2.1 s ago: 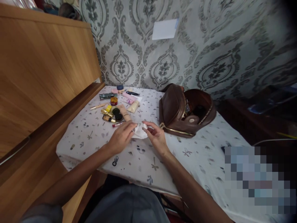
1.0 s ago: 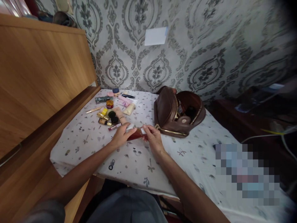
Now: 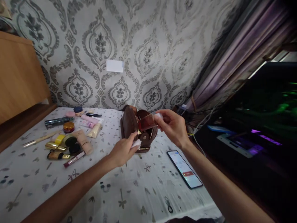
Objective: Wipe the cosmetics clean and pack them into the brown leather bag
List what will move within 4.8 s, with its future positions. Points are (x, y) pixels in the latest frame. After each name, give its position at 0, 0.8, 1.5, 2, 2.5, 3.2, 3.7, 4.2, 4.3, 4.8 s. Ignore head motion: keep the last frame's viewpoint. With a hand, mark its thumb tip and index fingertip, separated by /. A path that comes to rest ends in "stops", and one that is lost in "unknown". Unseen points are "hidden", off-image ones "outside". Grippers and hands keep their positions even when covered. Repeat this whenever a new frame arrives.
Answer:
white wipe: (136, 144) (139, 152) (140, 153) (139, 154) (135, 153) (88, 172) (62, 132) (95, 147) (97, 145) (64, 133)
dark red bottle with white cap: (148, 121) (145, 128) hidden hidden (147, 132) stops
long beige cosmetic tube: (84, 142) (84, 142) (84, 142) (84, 142) (84, 142) (84, 142) (84, 139) (81, 136) (79, 136) (88, 149)
left hand: (137, 144)/(137, 134) (137, 156)/(145, 144) (135, 157)/(145, 145) (135, 157)/(144, 146) (132, 156)/(139, 142) (87, 174)/(94, 167) (64, 133)/(68, 130) (94, 148)/(101, 140) (98, 146)/(102, 141) (69, 131)/(72, 137)
right hand: (153, 117)/(153, 116) (145, 127)/(144, 127) (146, 142)/(148, 142) (150, 141)/(147, 142) (151, 158)/(144, 155) (101, 173)/(94, 173) (87, 152)/(89, 147) (92, 144)/(92, 142) (93, 144)/(93, 144) (96, 155)/(98, 156)

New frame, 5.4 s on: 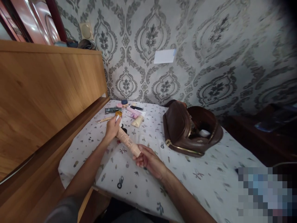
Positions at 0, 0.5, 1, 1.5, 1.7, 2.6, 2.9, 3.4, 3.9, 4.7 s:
white wipe: (118, 118) (116, 131) (130, 149) (120, 145) (136, 156) (134, 157) (120, 148) (115, 145) (133, 152) (131, 148)
long beige cosmetic tube: (128, 142) (127, 151) (124, 148) (127, 150) (119, 146) (120, 146) (128, 149) (125, 149) (118, 144) (124, 144)
left hand: (120, 117)/(120, 122) (117, 132)/(118, 131) (127, 148)/(133, 148) (118, 146)/(124, 143) (129, 155)/(138, 151) (123, 159)/(134, 150) (113, 149)/(124, 141) (107, 149)/(116, 137) (124, 154)/(135, 145) (130, 145)/(133, 144)
right hand: (137, 145)/(133, 147) (134, 158)/(134, 150) (137, 158)/(137, 152) (137, 158)/(135, 150) (138, 158)/(136, 152) (135, 152)/(134, 151) (137, 150)/(134, 150) (134, 158)/(132, 148) (137, 151)/(134, 149) (138, 154)/(135, 149)

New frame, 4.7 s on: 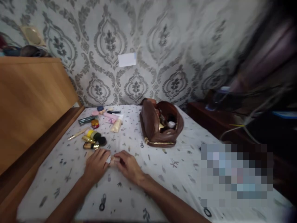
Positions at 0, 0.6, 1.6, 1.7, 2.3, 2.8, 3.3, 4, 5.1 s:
white wipe: (109, 159) (108, 160) (98, 136) (95, 129) (94, 123) (93, 120) (86, 130) (78, 135) (113, 166)
long beige cosmetic tube: (102, 157) (95, 161) (98, 160) (97, 159) (101, 151) (99, 153) (98, 154) (97, 157) (96, 160)
small jar with yellow lid: (90, 133) (90, 133) (90, 133) (90, 133) (90, 133) (90, 133) (90, 133) (88, 135) (116, 165)
left hand: (107, 157)/(111, 155) (106, 159)/(108, 157) (97, 133)/(100, 136) (96, 127)/(98, 130) (94, 109)/(95, 111) (97, 122)/(98, 120) (88, 137)/(93, 131) (87, 139)/(88, 131) (116, 170)/(117, 162)
right hand: (117, 163)/(113, 159) (114, 162)/(111, 159) (116, 157)/(114, 159) (116, 156)/(114, 159) (118, 153)/(115, 156) (116, 157)/(114, 157) (115, 156)/(113, 158) (115, 160)/(111, 155) (117, 174)/(114, 165)

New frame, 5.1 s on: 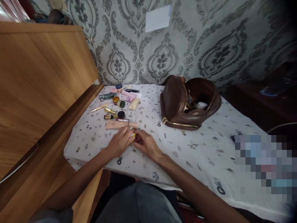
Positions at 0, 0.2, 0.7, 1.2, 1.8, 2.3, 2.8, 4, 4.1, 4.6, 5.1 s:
white wipe: (131, 135) (131, 134) (130, 131) (130, 127) (127, 131) hidden hidden (131, 130) (132, 129) (129, 138) (126, 125)
small jar with yellow lid: (134, 136) (133, 135) (131, 138) (135, 133) (132, 136) (133, 137) (131, 136) (135, 133) (136, 133) (135, 134) (143, 127)
left hand: (134, 138)/(135, 133) (134, 134)/(133, 134) (130, 121)/(131, 133) (133, 126)/(135, 124) (126, 116)/(130, 129) (134, 125)/(133, 132) unknown
right hand: (134, 142)/(132, 135) (134, 142)/(131, 134) (133, 144)/(131, 135) (136, 135)/(135, 133) (133, 139)/(132, 135) (134, 141)/(132, 131) (133, 143)/(131, 131) (137, 134)/(136, 133) (135, 136)/(135, 132) (132, 141)/(135, 129) (146, 126)/(145, 125)

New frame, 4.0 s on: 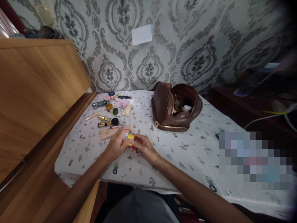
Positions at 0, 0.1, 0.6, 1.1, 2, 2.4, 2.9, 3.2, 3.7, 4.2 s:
white wipe: (125, 137) (125, 136) (123, 145) (119, 132) (134, 135) (132, 137) (130, 139) (128, 137) (127, 136) (128, 140)
small jar with yellow lid: (129, 139) (130, 139) (129, 140) (137, 132) (132, 142) (136, 140) (137, 133) (135, 134) (134, 133) (134, 130)
left hand: (129, 138)/(130, 133) (128, 135)/(129, 134) (125, 129)/(128, 139) (122, 134)/(121, 123) (132, 132)/(137, 136) (135, 139)/(140, 138) (138, 139)/(135, 129) (138, 139)/(133, 128) (135, 138)/(131, 128) (136, 135)/(133, 128)
right hand: (130, 141)/(129, 139) (129, 142)/(129, 138) (126, 147)/(129, 136) (138, 132)/(138, 131) (129, 148)/(128, 142) (129, 143)/(132, 142) (135, 139)/(139, 131) (139, 136)/(138, 132) (137, 133)/(136, 130) (134, 135)/(136, 126)

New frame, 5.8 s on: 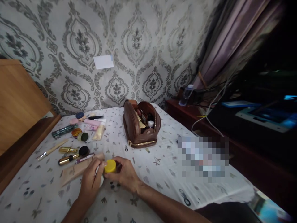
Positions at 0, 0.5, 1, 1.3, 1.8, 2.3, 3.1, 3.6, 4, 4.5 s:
small jar with yellow lid: (110, 167) (156, 138) (159, 119) (148, 121) (143, 127) hidden hidden hidden (142, 130) (142, 130)
left hand: (103, 163)/(107, 167) (144, 141)/(144, 130) (147, 145)/(151, 136) (146, 148)/(150, 137) stops
right hand: (104, 176)/(107, 168) (152, 142)/(151, 134) (158, 124)/(157, 116) (148, 127)/(144, 120) (144, 132)/(142, 127) (140, 131)/(138, 130) (141, 132)/(139, 129) (144, 132)/(139, 127) (158, 128)/(154, 131) (162, 135)/(153, 135)

